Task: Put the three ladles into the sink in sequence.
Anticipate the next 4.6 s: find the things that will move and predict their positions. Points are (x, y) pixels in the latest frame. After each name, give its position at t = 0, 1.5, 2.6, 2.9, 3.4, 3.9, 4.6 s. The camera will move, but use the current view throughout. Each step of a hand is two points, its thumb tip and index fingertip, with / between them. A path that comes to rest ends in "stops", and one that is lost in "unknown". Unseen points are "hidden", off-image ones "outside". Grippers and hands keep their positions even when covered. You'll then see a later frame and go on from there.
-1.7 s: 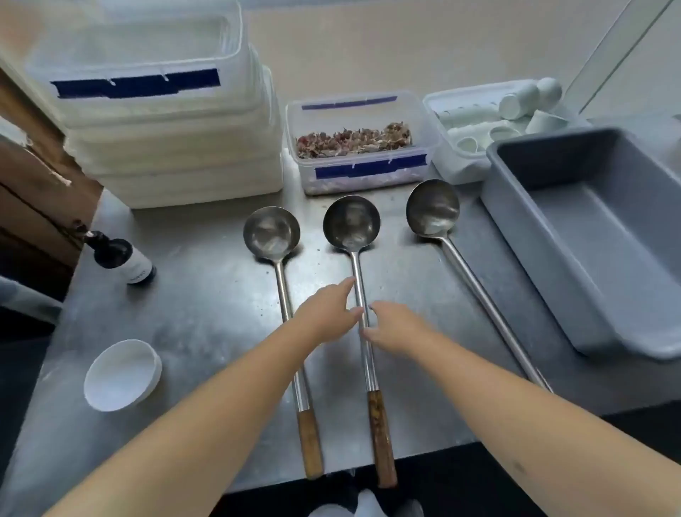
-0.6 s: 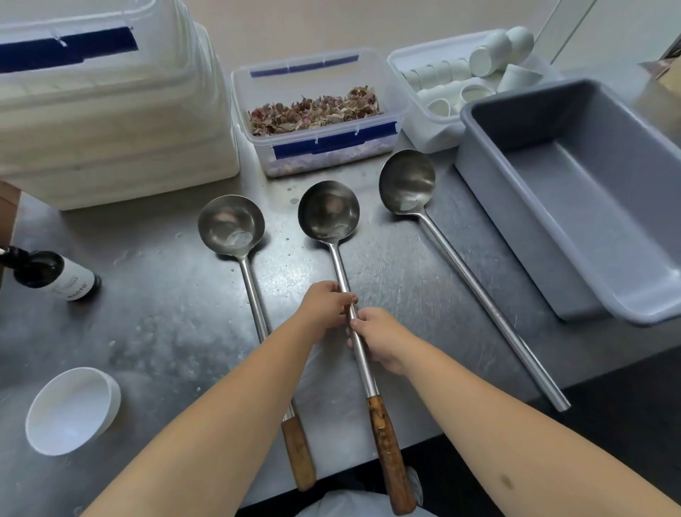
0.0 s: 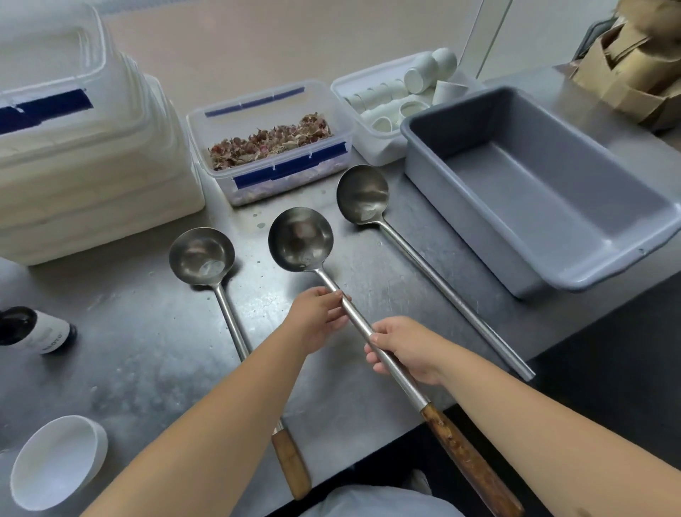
steel ladle with dark wooden handle: (360, 322) outside hidden hidden hidden hidden hidden
left hand: (342, 295)/(345, 296) outside unknown
right hand: (370, 337)/(363, 346) outside unknown

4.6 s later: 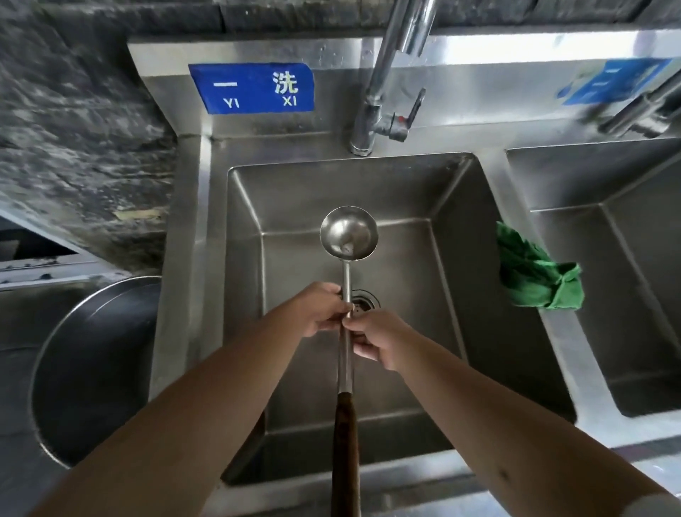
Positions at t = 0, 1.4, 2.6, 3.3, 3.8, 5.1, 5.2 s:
steel ladle with dark wooden handle: (346, 336) (318, 314) (336, 314) (336, 314) (336, 314) hidden hidden
left hand: (351, 307)/(353, 302) (317, 311)/(329, 295) (349, 361)/(327, 293) (361, 509)/(322, 433) outside unknown
right hand: (344, 324)/(341, 325) (315, 328)/(311, 324) (394, 344)/(411, 287) (459, 439)/(458, 377) outside unknown

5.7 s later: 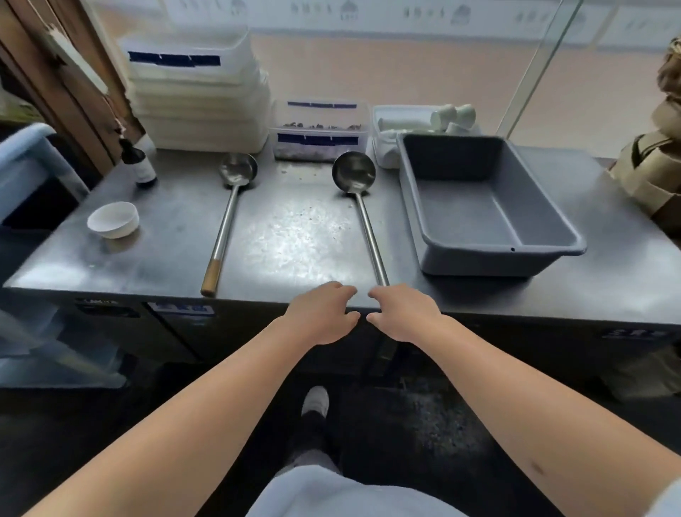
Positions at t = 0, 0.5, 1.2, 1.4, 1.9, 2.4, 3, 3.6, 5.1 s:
all-steel ladle: (366, 221) (366, 221) (367, 231) (368, 230) (368, 226) (343, 212) (320, 238) (233, 331) hidden
left hand: (359, 310)/(356, 284) (346, 215)/(347, 208) (365, 213)/(364, 215) (366, 215)/(366, 213) (362, 208)/(365, 208) (336, 193)/(338, 195) (302, 217)/(305, 219) (190, 325)/(194, 326) unknown
right hand: (367, 311)/(369, 293) (354, 228)/(358, 223) (364, 228)/(366, 232) (366, 227)/(365, 231) (366, 219)/(362, 224) (342, 204)/(339, 209) (318, 227)/(317, 235) (218, 329)/(217, 336) unknown

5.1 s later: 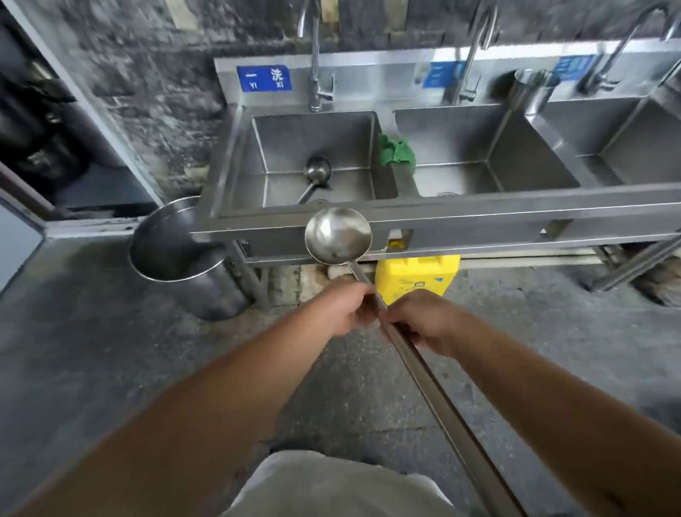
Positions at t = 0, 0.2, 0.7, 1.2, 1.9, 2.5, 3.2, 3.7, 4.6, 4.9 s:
all-steel ladle: (394, 333) (386, 282) (337, 182) (331, 157) (325, 164) (320, 170) (310, 157) (310, 157) (310, 157) hidden
left hand: (375, 292)/(378, 291) (366, 253)/(368, 249) (332, 180)/(332, 176) (328, 163)/(328, 156) (323, 176)/(325, 170) (320, 181)/(321, 175) (305, 165)/(305, 169) (295, 132)/(289, 126) (173, 269)/(151, 272) (108, 456)/(82, 477)
right hand: (382, 319)/(381, 323) (370, 268)/(368, 271) (333, 183)/(328, 187) (326, 162)/(325, 169) (322, 174)/(320, 177) (319, 180)/(317, 182) (313, 161)/(321, 165) (304, 137)/(319, 135) (198, 247)/(183, 236) (131, 419)/(102, 405)

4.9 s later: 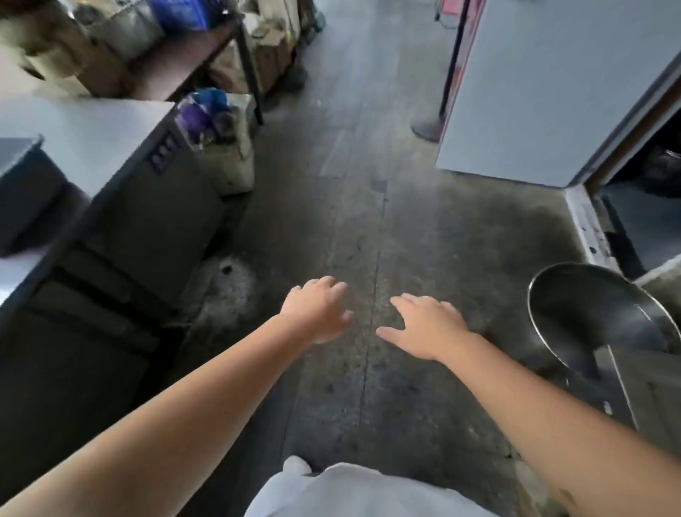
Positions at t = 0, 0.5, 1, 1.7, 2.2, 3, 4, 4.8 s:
steel ladle with light wooden handle: hidden outside outside outside outside outside outside (168, 304)
left hand: (351, 313)/(343, 295) (35, 346)/(26, 334) outside outside outside outside outside (171, 281)/(171, 279)
right hand: (374, 326)/(391, 297) (90, 336)/(116, 308) outside outside outside outside outside (149, 313)/(138, 317)

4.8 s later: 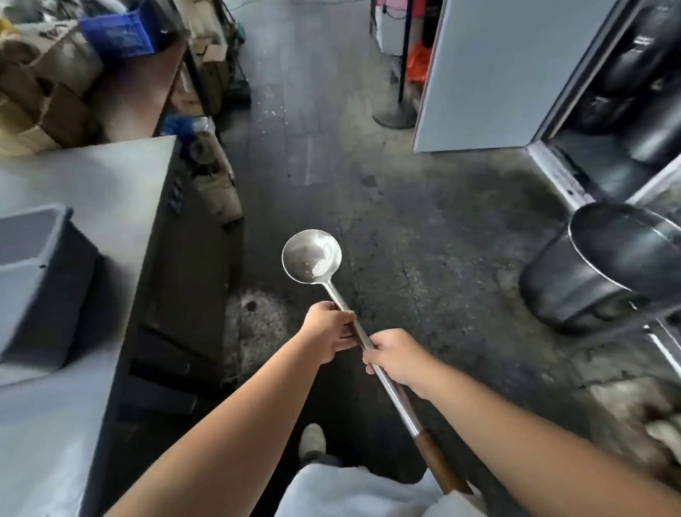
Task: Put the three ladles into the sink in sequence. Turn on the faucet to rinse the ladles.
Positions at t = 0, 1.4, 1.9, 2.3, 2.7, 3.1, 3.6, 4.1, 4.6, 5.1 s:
steel ladle with light wooden handle: (365, 341) outside outside outside outside outside outside outside outside outside
left hand: (353, 317)/(351, 315) outside outside outside outside outside outside outside outside outside
right hand: (369, 356)/(367, 363) outside outside outside outside outside outside outside outside outside

